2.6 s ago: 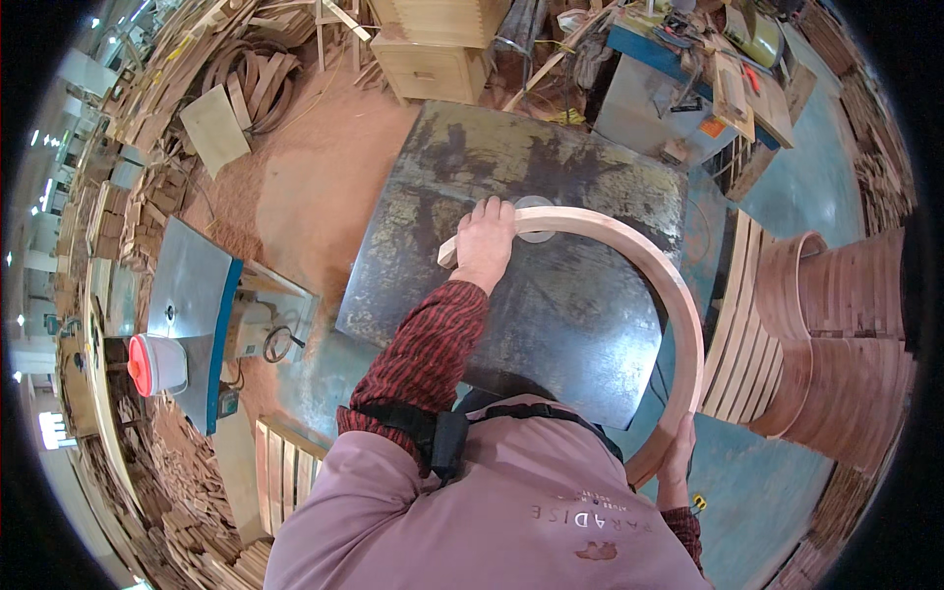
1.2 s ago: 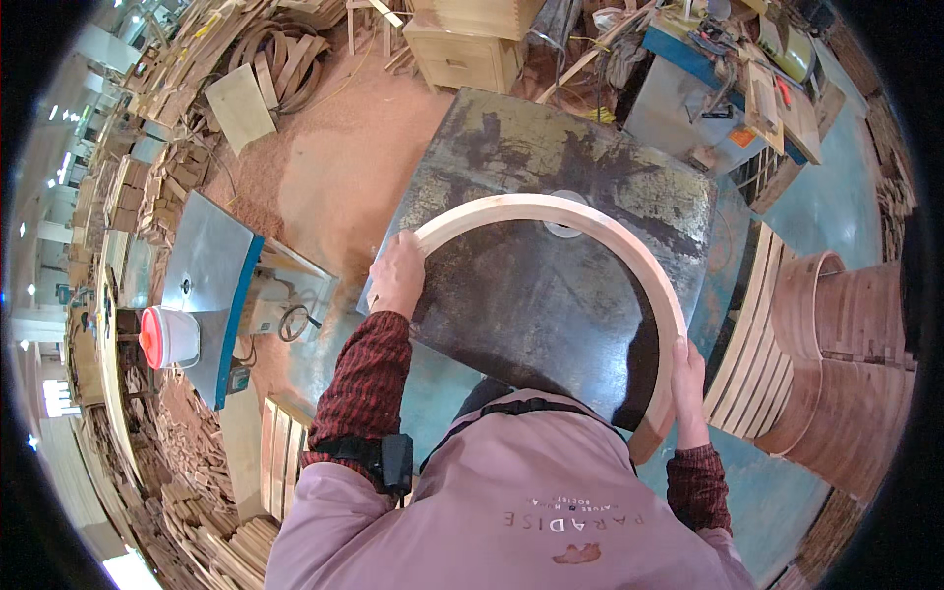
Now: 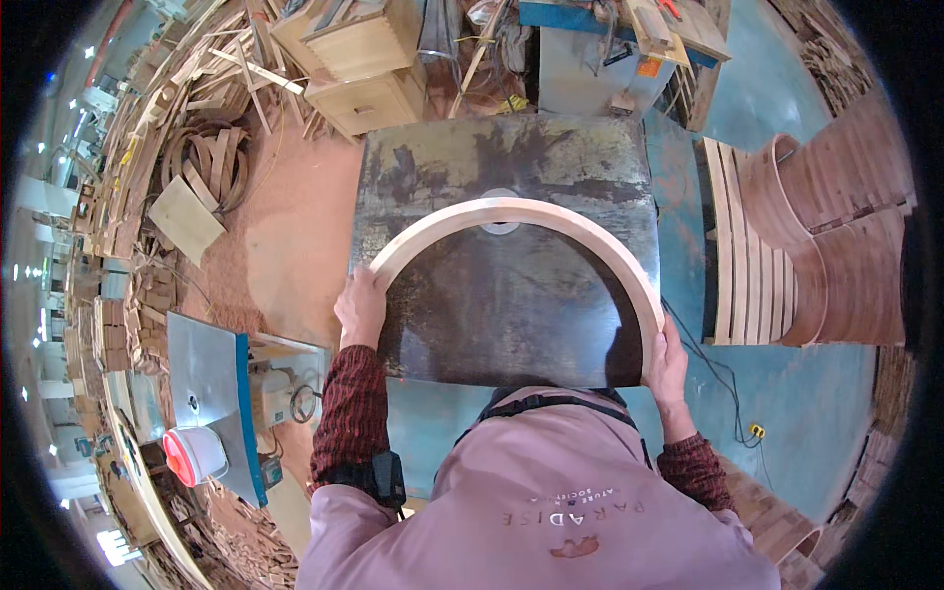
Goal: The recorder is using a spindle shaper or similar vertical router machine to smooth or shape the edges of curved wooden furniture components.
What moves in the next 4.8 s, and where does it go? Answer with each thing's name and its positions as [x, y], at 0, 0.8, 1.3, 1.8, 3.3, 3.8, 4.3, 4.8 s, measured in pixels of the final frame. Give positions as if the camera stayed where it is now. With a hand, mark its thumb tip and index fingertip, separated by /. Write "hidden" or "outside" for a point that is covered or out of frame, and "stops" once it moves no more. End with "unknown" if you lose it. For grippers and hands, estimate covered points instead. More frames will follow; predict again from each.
curved wooden arch piece: [519, 209] [435, 216] [374, 232] [314, 223] [477, 36] [704, 234] [705, 242] [694, 228]
left hand: [383, 276]/[367, 281] [341, 331]/[326, 346] [322, 354]/[311, 371] [292, 344]/[288, 359] [540, 239]/[519, 260] [597, 247]/[593, 220] [588, 179]/[586, 162] [575, 174]/[572, 165]
right hand: [662, 334]/[665, 313] [612, 271]/[610, 254] [559, 240]/[556, 219] [468, 186]/[465, 170] [625, 218]/[607, 209] [726, 381]/[724, 368] [719, 389]/[711, 383] [686, 335]/[684, 334]

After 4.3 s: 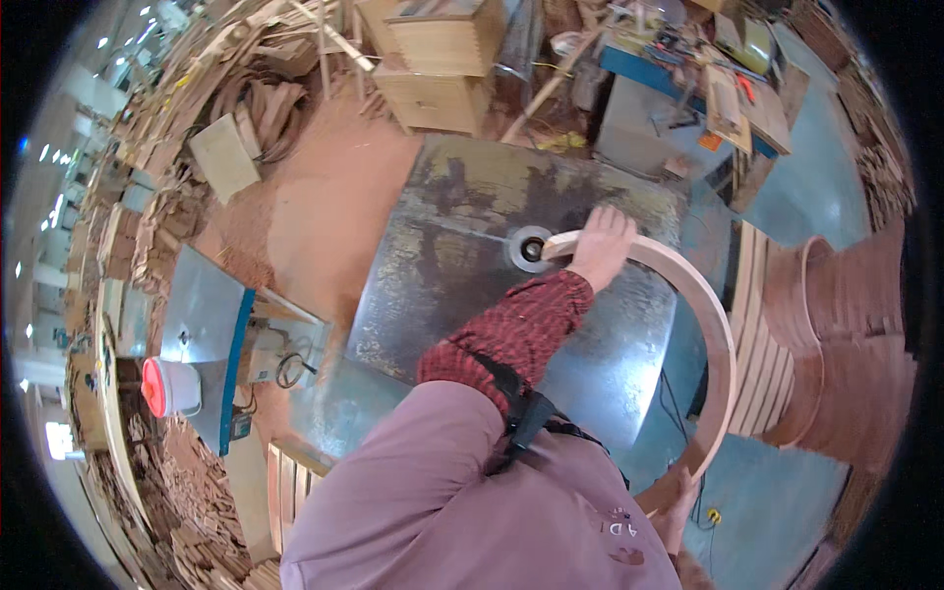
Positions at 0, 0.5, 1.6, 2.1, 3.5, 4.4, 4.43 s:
curved wooden arch piece: [717, 332] [711, 315] [682, 305] [657, 289] [592, 268] [565, 257] [564, 256]
left hand: [626, 242]/[629, 225] [615, 233]/[615, 223] [558, 247]/[557, 229] [525, 251]/[524, 236] [431, 278]/[422, 275] [399, 285]/[386, 282] [398, 286]/[385, 283]
right hand: [688, 470]/[682, 463] [673, 413]/[671, 411] [672, 400]/[671, 398] [675, 401]/[673, 401] [673, 371]/[665, 366] [652, 360]/[655, 344] [652, 370]/[656, 353]

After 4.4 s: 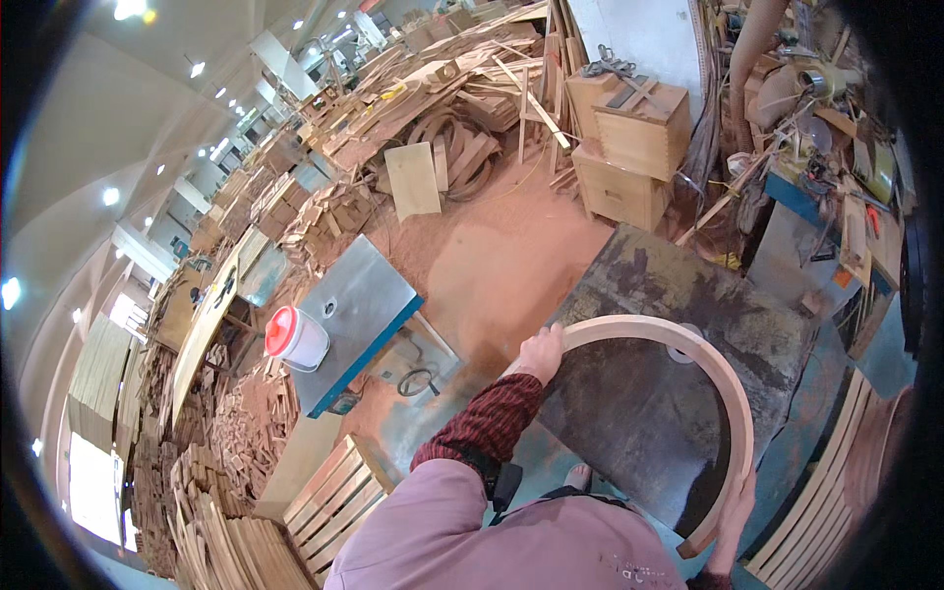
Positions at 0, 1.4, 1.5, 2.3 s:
curved wooden arch piece: [705, 355] [664, 334] [664, 334] [650, 328]
left hand: [562, 343]/[553, 337] [520, 372]/[508, 370] [520, 372]/[508, 371] [499, 380]/[492, 381]
right hand: [742, 476]/[749, 464] [743, 471]/[751, 456] [743, 470]/[751, 455] [739, 447]/[747, 430]

